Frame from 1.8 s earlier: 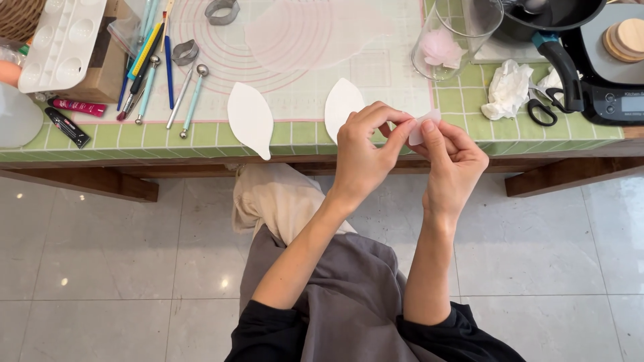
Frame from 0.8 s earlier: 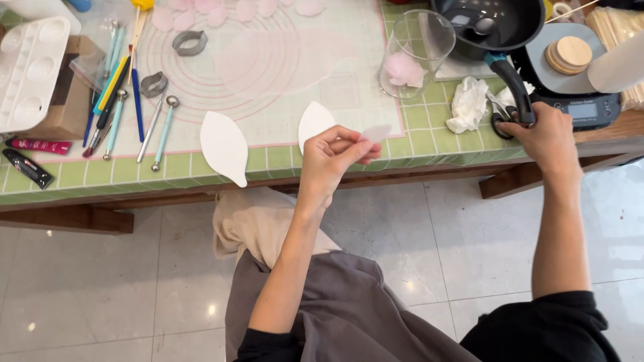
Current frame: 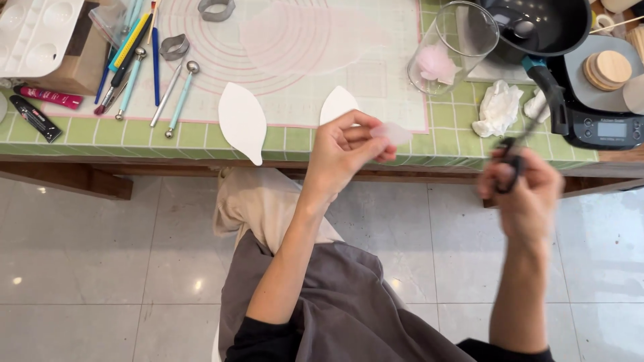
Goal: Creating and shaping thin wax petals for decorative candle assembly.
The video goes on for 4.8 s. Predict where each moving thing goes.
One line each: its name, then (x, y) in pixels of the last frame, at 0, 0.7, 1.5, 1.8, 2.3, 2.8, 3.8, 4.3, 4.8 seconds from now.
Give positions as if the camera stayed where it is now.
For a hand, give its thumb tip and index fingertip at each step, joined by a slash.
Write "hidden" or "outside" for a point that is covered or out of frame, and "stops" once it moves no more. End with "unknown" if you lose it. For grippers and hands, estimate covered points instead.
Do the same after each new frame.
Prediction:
thin pink wax petal: (392, 134) (393, 143) (397, 146) (396, 146) (405, 152) (410, 161) (404, 162) (408, 169) (340, 119)
black-handled scissors: (514, 153) (438, 169) (413, 185) (413, 183) (428, 187) (439, 195) (440, 202) (439, 197) (455, 181)
left hand: (383, 136)/(382, 130) (384, 143)/(384, 146) (387, 146)/(390, 146) (387, 146)/(391, 146) (396, 150)/(397, 150) (404, 158)/(401, 161) (399, 160)/(395, 163) (402, 166)/(397, 168) (341, 115)/(341, 114)
right hand: (500, 165)/(494, 163) (414, 179)/(414, 176) (390, 197)/(413, 198) (392, 193)/(417, 200) (409, 198)/(435, 214) (421, 208)/(452, 224) (420, 221)/(451, 230) (419, 214)/(447, 226) (432, 189)/(452, 207)

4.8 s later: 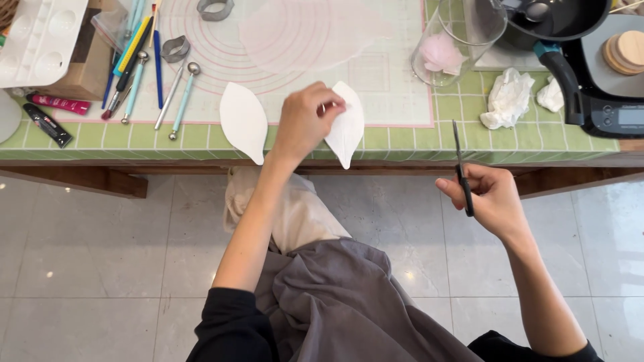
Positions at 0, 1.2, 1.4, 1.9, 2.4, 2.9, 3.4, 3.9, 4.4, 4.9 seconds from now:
black-handled scissors: (462, 175) (460, 147) (476, 145) (484, 121) (495, 124) (512, 106) (522, 105) stops
white leaf-shaped veiner mold: (243, 122) (243, 122) (243, 122) (243, 122) (243, 122) (243, 122) (256, 116) (344, 103) (348, 109) (348, 115)
left hand: (344, 108)/(343, 108) (429, 120)/(423, 122) (441, 100)/(437, 100) outside outside (320, 56)/(322, 51) (248, 115)/(231, 104) (330, 93)/(323, 76) (340, 104)/(331, 93) (340, 110)/(323, 88)
right hand: (440, 183)/(460, 201) (442, 164)/(485, 152) (455, 166)/(495, 154) (479, 135)/(501, 131) (488, 134)/(509, 131) (505, 118)/(523, 117) (531, 120)/(531, 116) (403, 108)/(394, 105) (367, 103)/(367, 102) (364, 113)/(373, 99)

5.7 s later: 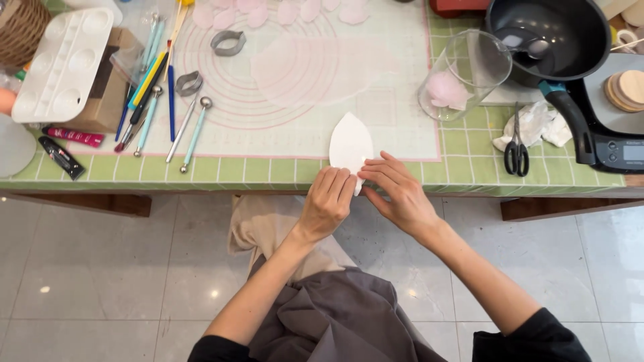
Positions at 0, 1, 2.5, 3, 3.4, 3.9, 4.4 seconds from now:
black saucepan with teal-trimmed handle: (548, 38) (548, 38) (548, 38) (548, 38) (548, 38) (552, 36) (566, 0)
left hand: (349, 183)/(351, 175) (338, 170)/(345, 167) (342, 169)/(344, 164) (333, 182)/(348, 162) (349, 146)/(352, 146) (429, 1)/(431, 2) outside
right hand: (366, 190)/(361, 174) (366, 183)/(363, 159) (372, 171)/(361, 155) (394, 186)/(389, 153) (562, 188)/(565, 174) (558, 113)/(566, 121) (611, 85)/(611, 87)

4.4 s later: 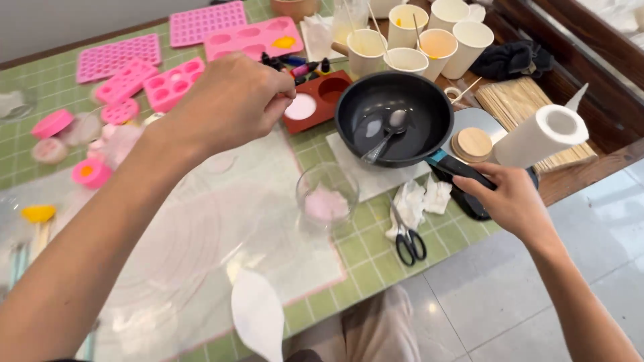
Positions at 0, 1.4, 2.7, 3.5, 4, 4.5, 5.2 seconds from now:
white leaf-shaped veiner mold: (258, 314) (258, 314) (258, 314) (258, 314) (258, 314) (285, 346) (278, 308)
black saucepan with teal-trimmed handle: (393, 119) outside (418, 7) (418, 7) hidden hidden hidden
left hand: (279, 99)/(284, 97) outside outside (156, 183)/(160, 178) (214, 328)/(214, 320) outside outside
right hand: (459, 180)/(462, 172) (460, 9)/(462, 13) (441, 41)/(434, 45) outside/(472, 7) (312, 325)/(305, 309) outside/(289, 352) outside

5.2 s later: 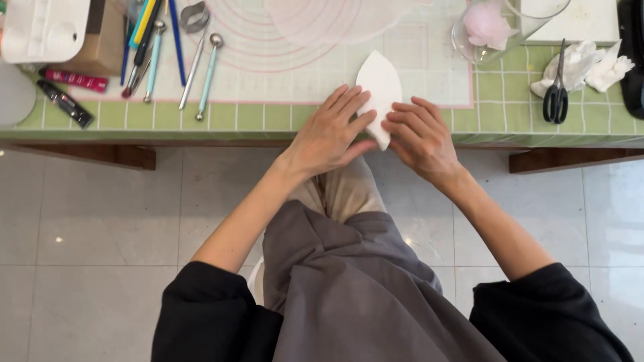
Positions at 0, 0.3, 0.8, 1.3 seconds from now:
left hand: (369, 145)/(373, 111) (379, 140)/(378, 119) (364, 120)/(374, 118) (388, 131)/(374, 115)
right hand: (391, 138)/(385, 125) (400, 129)/(390, 122) (389, 139)/(390, 110) (395, 123)/(392, 111)

